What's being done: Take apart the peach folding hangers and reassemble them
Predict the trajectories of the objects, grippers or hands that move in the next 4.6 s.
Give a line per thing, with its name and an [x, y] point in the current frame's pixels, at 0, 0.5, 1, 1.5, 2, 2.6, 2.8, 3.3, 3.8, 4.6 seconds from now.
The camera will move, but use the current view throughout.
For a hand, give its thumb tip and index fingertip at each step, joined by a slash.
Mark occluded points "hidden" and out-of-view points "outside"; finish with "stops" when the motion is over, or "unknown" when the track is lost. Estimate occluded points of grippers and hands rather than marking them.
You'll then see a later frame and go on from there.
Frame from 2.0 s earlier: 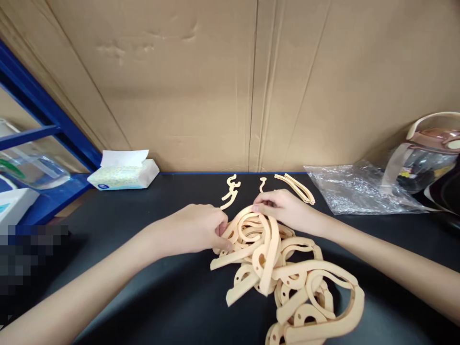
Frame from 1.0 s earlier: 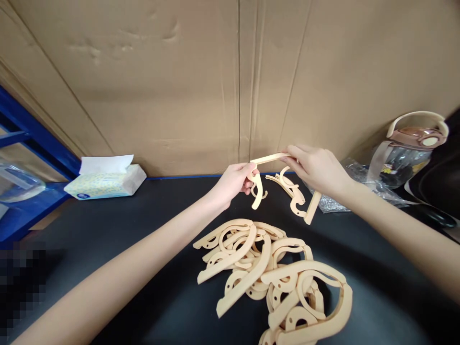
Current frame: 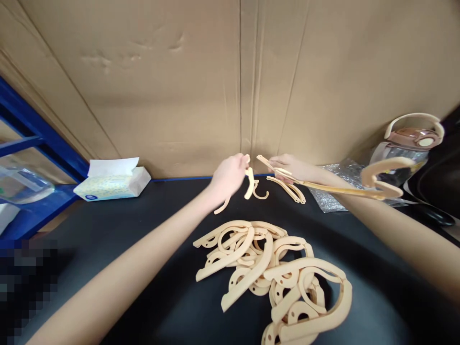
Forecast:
peach folding hanger: [345, 188] [303, 188] [259, 178] [243, 178] [242, 185] [251, 205] [242, 198] [249, 191] [250, 184] [249, 176]
short peach hanger end piece: [249, 180] [227, 196] hidden hidden hidden hidden hidden hidden hidden [219, 200]
curved peach hanger arm: hidden hidden hidden hidden hidden hidden [281, 169] [290, 182] [294, 185] [298, 188]
left hand: [246, 160]/[246, 173] [235, 171]/[239, 184] [251, 178]/[254, 185] [243, 177]/[255, 168] [244, 182]/[257, 175] [258, 190]/[256, 199] [255, 185]/[250, 196] [258, 177]/[255, 186] [256, 180]/[249, 184] [254, 173]/[234, 178]
right hand: [265, 169]/[274, 174] [282, 151]/[284, 157] [288, 156]/[300, 154] [271, 170]/[276, 174] [266, 172]/[267, 170] [263, 182]/[257, 190] [279, 166]/[274, 173] [287, 176]/[290, 179] [294, 175]/[291, 177] [288, 184]/[290, 187]

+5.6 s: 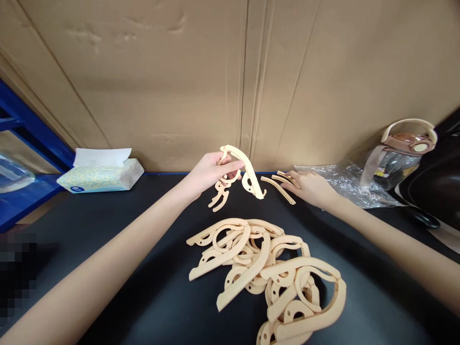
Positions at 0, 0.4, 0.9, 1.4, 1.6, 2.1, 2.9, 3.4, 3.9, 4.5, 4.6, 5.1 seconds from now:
peach folding hanger: [244, 170] [244, 171] [264, 172] [305, 192] [317, 191] [263, 174] hidden hidden hidden hidden hidden hidden
peach folding hanger: [211, 230] [211, 230] [211, 230] [211, 230] [211, 230] [211, 230] [211, 230] [211, 230] [217, 231] [272, 190] [286, 185] [315, 194]
peach hanger hook: hidden hidden hidden hidden [253, 179] [251, 192] stops
short peach hanger end piece: hidden hidden hidden hidden hidden hidden [213, 184] [209, 194] [209, 197] [209, 197] [209, 197] hidden
curved peach hanger arm: hidden hidden hidden hidden hidden hidden [297, 164] [295, 182] stops
left hand: [247, 163]/[238, 173] [246, 162]/[239, 173] [250, 160]/[252, 174] [257, 171]/[256, 176] [257, 179]/[252, 183] [256, 170]/[262, 183] [226, 168]/[228, 178] [217, 182]/[214, 180] [210, 254]/[197, 241] [243, 163]/[237, 178] [246, 159]/[242, 175] [239, 172]/[235, 185]
right hand: [283, 183]/[287, 178] [283, 184]/[285, 176] [260, 164]/[260, 170] [276, 167]/[273, 173] [285, 158]/[280, 165] [296, 162]/[305, 156] [289, 155]/[290, 157] [303, 190]/[298, 190] [302, 189]/[292, 188] [267, 166]/[262, 168] [270, 164]/[264, 160] [284, 154]/[278, 163]

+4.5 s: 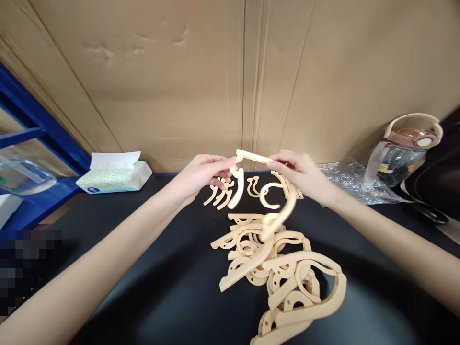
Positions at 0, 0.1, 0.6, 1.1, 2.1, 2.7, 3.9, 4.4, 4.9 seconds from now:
peach folding hanger: [272, 187] [285, 182] [315, 190] [270, 167] [249, 182] [246, 193] [325, 191] [259, 172] [255, 191]
short peach hanger end piece: hidden hidden [240, 187] [231, 188] [214, 191] stops
curved peach hanger arm: hidden hidden hidden hidden [298, 156] [295, 181] stops
left hand: [243, 162]/[238, 176] [246, 157]/[242, 173] [240, 171]/[237, 184] [252, 169]/[258, 182] [260, 190]/[260, 189] [242, 174]/[245, 180] [259, 176]/[258, 182] [254, 167]/[262, 175] [261, 171]/[266, 184]
right hand: [266, 163]/[262, 166] [270, 162]/[264, 159] [283, 153]/[278, 161] [305, 140]/[314, 139] [300, 161]/[297, 166] [295, 172]/[296, 179] [298, 148]/[296, 158] [293, 153]/[296, 151] [270, 180]/[271, 182]

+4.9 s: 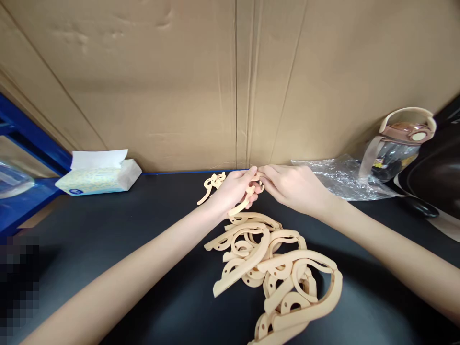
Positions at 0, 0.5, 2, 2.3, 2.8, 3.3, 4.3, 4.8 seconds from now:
peach folding hanger: [241, 250] [241, 250] [240, 253] [253, 244] [268, 204] [304, 206] [325, 199] [235, 175]
short peach hanger end piece: hidden [235, 185] [213, 186] [213, 186] hidden hidden hidden hidden
curved peach hanger arm: hidden [287, 156] [288, 181] stops
left hand: [256, 169]/[261, 182] [238, 166]/[238, 178] [232, 221]/[230, 222] [231, 204]/[229, 217] [238, 174]/[236, 184] [258, 163]/[260, 180] [225, 164]/[224, 172] [236, 170]/[240, 170]
right hand: [265, 178]/[266, 180] [281, 151]/[280, 159] [247, 233]/[252, 230] [254, 213]/[253, 217] [279, 174]/[273, 168] [268, 169]/[267, 169] [286, 139]/[284, 153] [265, 180]/[266, 162]

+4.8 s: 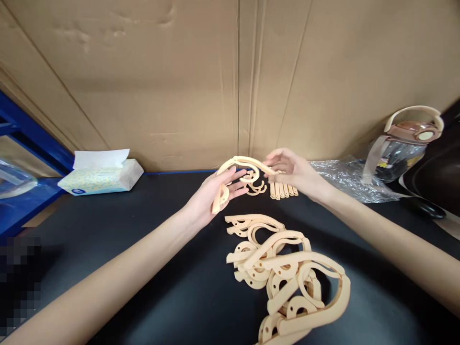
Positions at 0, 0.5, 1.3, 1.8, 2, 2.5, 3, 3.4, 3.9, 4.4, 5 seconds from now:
peach folding hanger: [239, 174] [235, 200] [240, 200] [250, 190] [258, 189] [263, 172] [265, 180] [272, 169] [276, 173] [287, 190] [290, 188]
left hand: [239, 170]/[243, 170] [248, 183]/[253, 195] [254, 172]/[240, 189] [244, 174]/[242, 184] [251, 171]/[252, 183] [253, 173]/[249, 190] [251, 175]/[241, 192] [251, 173]/[243, 189] [248, 173]/[247, 187] [257, 172]/[251, 193] [254, 173]/[247, 180]
right hand: [269, 179]/[269, 162] [265, 182]/[259, 180] [294, 167]/[296, 171] [257, 177]/[261, 188] [258, 179]/[260, 176] [275, 162]/[271, 161] [270, 173]/[265, 178] [277, 165]/[270, 167] [271, 188]/[276, 179] [284, 172]/[270, 172] [294, 144]/[294, 146]

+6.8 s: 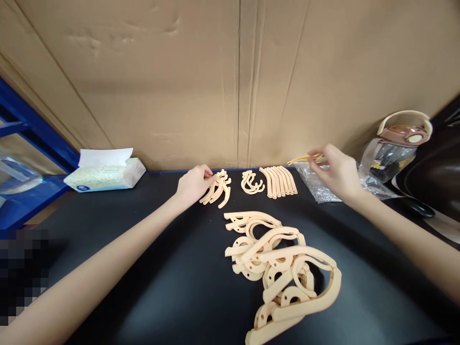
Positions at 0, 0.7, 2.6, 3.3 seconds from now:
peach folding hanger: [254, 222] [253, 222] [288, 186] [244, 179]
short peach hanger end piece: [211, 184] [198, 191] hidden hidden
curved peach hanger arm: [305, 159] [292, 175] hidden hidden
left hand: [217, 176]/[213, 176] [238, 220]/[238, 221] [230, 159]/[226, 165] [246, 193]/[260, 180]
right hand: [311, 160]/[309, 158] [298, 184]/[296, 184] [289, 137]/[289, 148] [266, 170]/[264, 168]

